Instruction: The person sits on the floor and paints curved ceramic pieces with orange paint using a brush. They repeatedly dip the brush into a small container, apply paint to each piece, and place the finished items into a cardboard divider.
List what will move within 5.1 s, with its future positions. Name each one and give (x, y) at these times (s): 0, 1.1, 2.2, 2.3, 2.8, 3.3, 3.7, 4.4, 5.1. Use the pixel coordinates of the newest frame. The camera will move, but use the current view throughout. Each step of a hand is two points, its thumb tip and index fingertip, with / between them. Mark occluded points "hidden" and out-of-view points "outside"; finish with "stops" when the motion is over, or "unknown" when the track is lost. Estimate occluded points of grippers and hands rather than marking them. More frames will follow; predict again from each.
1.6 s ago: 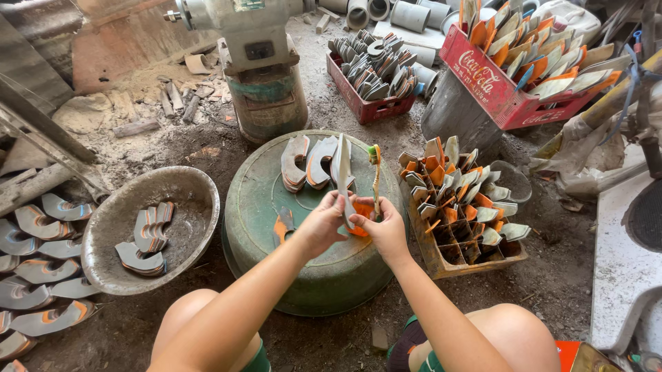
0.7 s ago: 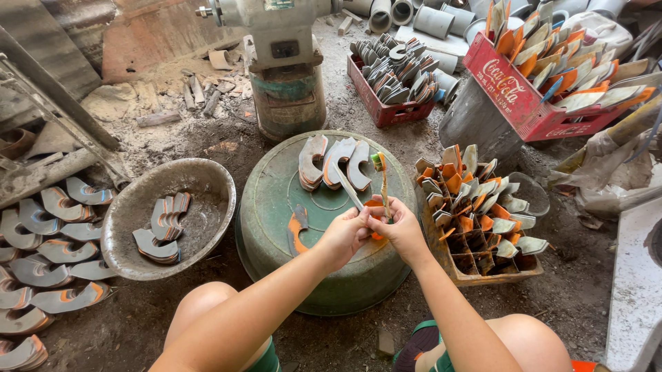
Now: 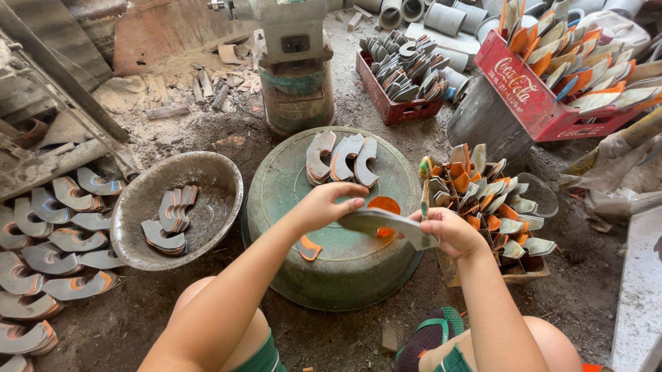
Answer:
stack of grey curved pieces: (391, 222) (357, 231) (353, 210) (354, 209) (360, 208) (360, 207) (355, 205) (361, 214) (366, 218)
green and white toothbrush: (425, 193) (416, 205) (412, 214) (411, 219) (384, 227) (405, 209) (377, 227) (399, 216) (406, 204)
left hand: (363, 204)/(368, 192) (342, 256)/(346, 237) (339, 230)/(338, 212) (340, 228)/(338, 212) (342, 230)/(345, 212) (342, 228)/(343, 212) (339, 227)/(338, 210) (337, 229)/(343, 215) (337, 231)/(350, 218)
right hand: (423, 227)/(406, 223) (424, 214)/(425, 222) (430, 232)/(428, 223) (426, 236)/(425, 226) (407, 235)/(404, 229) (418, 225)/(417, 221) (398, 240)/(396, 234) (418, 226)/(417, 219) (422, 218)/(420, 213)

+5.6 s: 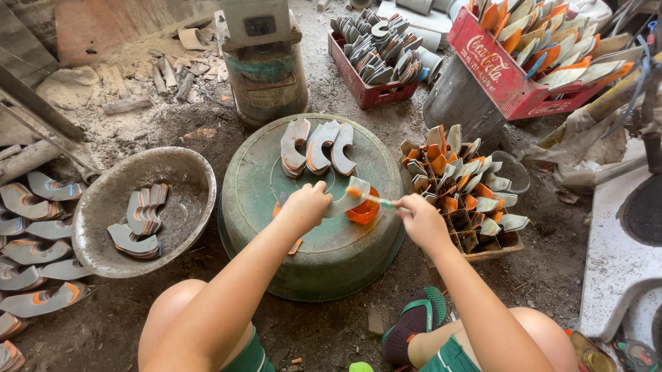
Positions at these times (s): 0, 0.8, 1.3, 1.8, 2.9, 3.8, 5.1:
stack of grey curved pieces: (340, 205) (346, 203) (343, 198) (333, 178) (328, 220) (322, 219) (335, 221)
green and white toothbrush: (378, 200) (387, 194) (396, 181) (398, 169) (387, 200) (391, 181) (358, 214)
left hand: (314, 216)/(324, 205) (320, 221)/(331, 201) (314, 209)/(325, 197) (330, 183)/(337, 183) (317, 223)/(335, 216) (311, 224)/(327, 214) (322, 225)/(341, 218)
right hand: (399, 215)/(395, 208) (402, 206)/(400, 200) (411, 196)/(409, 192) (403, 190)/(408, 182) (404, 205)/(401, 206) (407, 198)/(410, 192) (382, 219)/(374, 212)

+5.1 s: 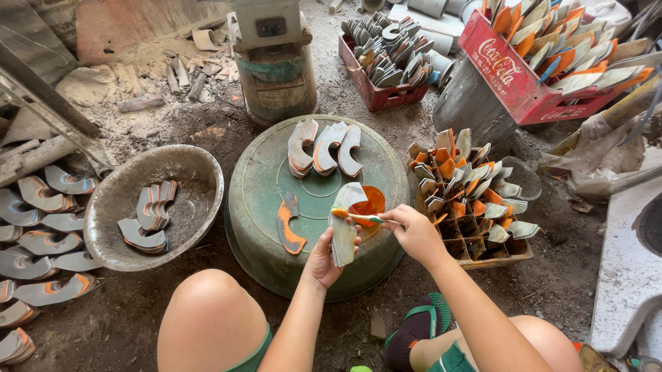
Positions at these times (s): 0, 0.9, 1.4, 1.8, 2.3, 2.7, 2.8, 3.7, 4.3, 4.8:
stack of grey curved pieces: (342, 223) (344, 223) (340, 222) (338, 221) (339, 222) (341, 223) (342, 223) (327, 215) (336, 221) (330, 218)
green and white toothbrush: (366, 217) (376, 206) (374, 206) (378, 208) (367, 214) (368, 217) (377, 209) (370, 234) (366, 225) (370, 241)
left hand: (329, 227)/(348, 220) (335, 230)/(351, 222) (330, 230)/(348, 221) (329, 229)/(346, 219) (326, 227)/(345, 219) (328, 228)/(348, 221) (329, 229)/(349, 222) (317, 222)/(333, 212) (324, 224)/(344, 217) (318, 223)/(337, 215)
right hand: (390, 223)/(383, 215) (396, 219)/(393, 213) (389, 219)/(387, 213) (393, 223)/(391, 218) (389, 221)/(382, 216) (400, 218)/(389, 212) (403, 215)/(394, 210) (391, 237)/(387, 230) (389, 231)/(381, 225) (393, 243)/(385, 238)

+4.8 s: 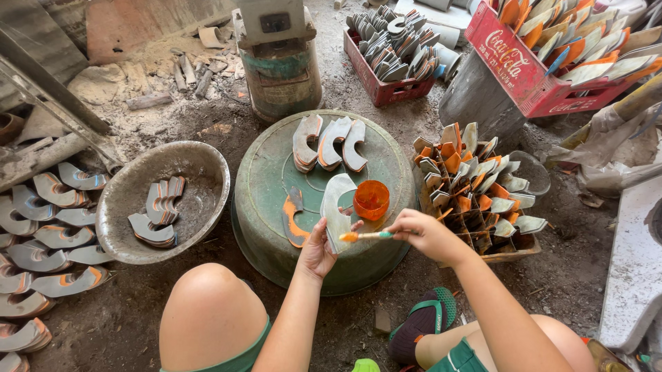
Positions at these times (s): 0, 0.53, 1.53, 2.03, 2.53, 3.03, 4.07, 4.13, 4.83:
stack of grey curved pieces: (334, 213) (324, 211) (337, 215) (349, 220) (342, 218) (342, 214) (353, 189) (350, 185) (350, 200)
green and white toothbrush: (374, 236) (367, 238) (375, 240) (392, 196) (380, 209) (378, 216) (408, 182) (400, 191) (400, 188)
left hand: (322, 217)/(341, 209) (317, 215)/(330, 206) (326, 220)/(341, 210) (337, 225)/(356, 219) (332, 223)/(347, 213) (332, 222)/(348, 212) (344, 215)/(341, 193) (336, 209)/(336, 187) (324, 216)/(332, 204)
right hand: (397, 238)/(389, 233) (388, 241)/(382, 237) (395, 241)/(388, 236) (402, 210)/(404, 206) (395, 220)/(394, 215) (389, 226)/(386, 226) (424, 193)/(419, 186) (418, 200)/(413, 193) (412, 199)/(411, 192)

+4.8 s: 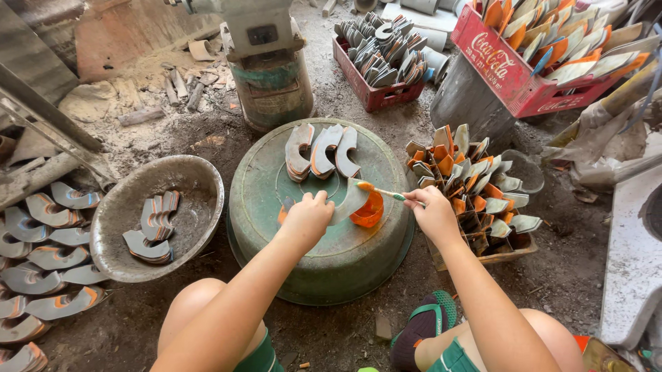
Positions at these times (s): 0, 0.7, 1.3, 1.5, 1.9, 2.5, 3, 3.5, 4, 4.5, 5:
stack of grey curved pieces: (342, 208) (334, 203) (414, 222) (468, 229) (480, 211) (493, 212) (493, 215) (498, 204) stops
green and white toothbrush: (391, 193) (370, 207) stops
left hand: (318, 225)/(324, 212) (329, 227)/(323, 206) (414, 234)/(409, 223) (472, 229)/(460, 229) (482, 211)/(476, 216) (489, 210)/(470, 215) (483, 215)/(469, 224) (490, 218)/(496, 209) (488, 228)/(498, 211) (485, 225)/(491, 212) (482, 228)/(490, 210)
right hand: (404, 204)/(403, 197) (380, 206)/(382, 206) (492, 187)/(493, 181) (518, 230)/(518, 228) (495, 240)/(499, 241) (490, 227)/(494, 229) (493, 222)/(497, 225) (494, 224)/(496, 224) (493, 223)/(495, 222) (497, 218)/(498, 217) (490, 221)/(496, 220)

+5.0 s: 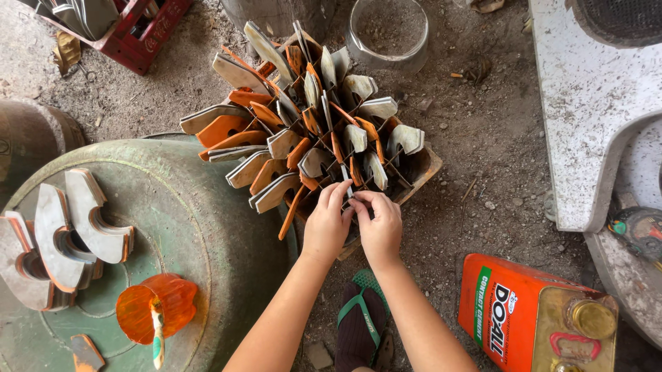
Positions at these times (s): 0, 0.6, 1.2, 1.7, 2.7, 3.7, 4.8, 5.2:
stack of grey curved pieces: (348, 186) (332, 187) hidden hidden hidden hidden hidden hidden
green and white toothbrush: (157, 331) (157, 331) (157, 331) (157, 331) (216, 317) (213, 300) (214, 262) (198, 279)
orange and dark grey curved piece: (86, 358) (86, 358) (86, 358) (231, 270) (165, 319) (140, 314) (142, 296) (140, 297)
left hand: (352, 209)/(347, 181) (338, 247)/(327, 216) (168, 255)/(157, 236) (227, 296)/(218, 288) outside/(151, 363) (118, 367)/(133, 352) (129, 343)/(139, 329) (128, 343)/(136, 327)
right hand: (354, 201)/(360, 195) (366, 218)/(376, 213) (353, 367)/(353, 351) (226, 336)/(221, 307) (245, 316)/(230, 304) (257, 316)/(259, 307) (243, 284)/(250, 274) (227, 305)/(224, 284)

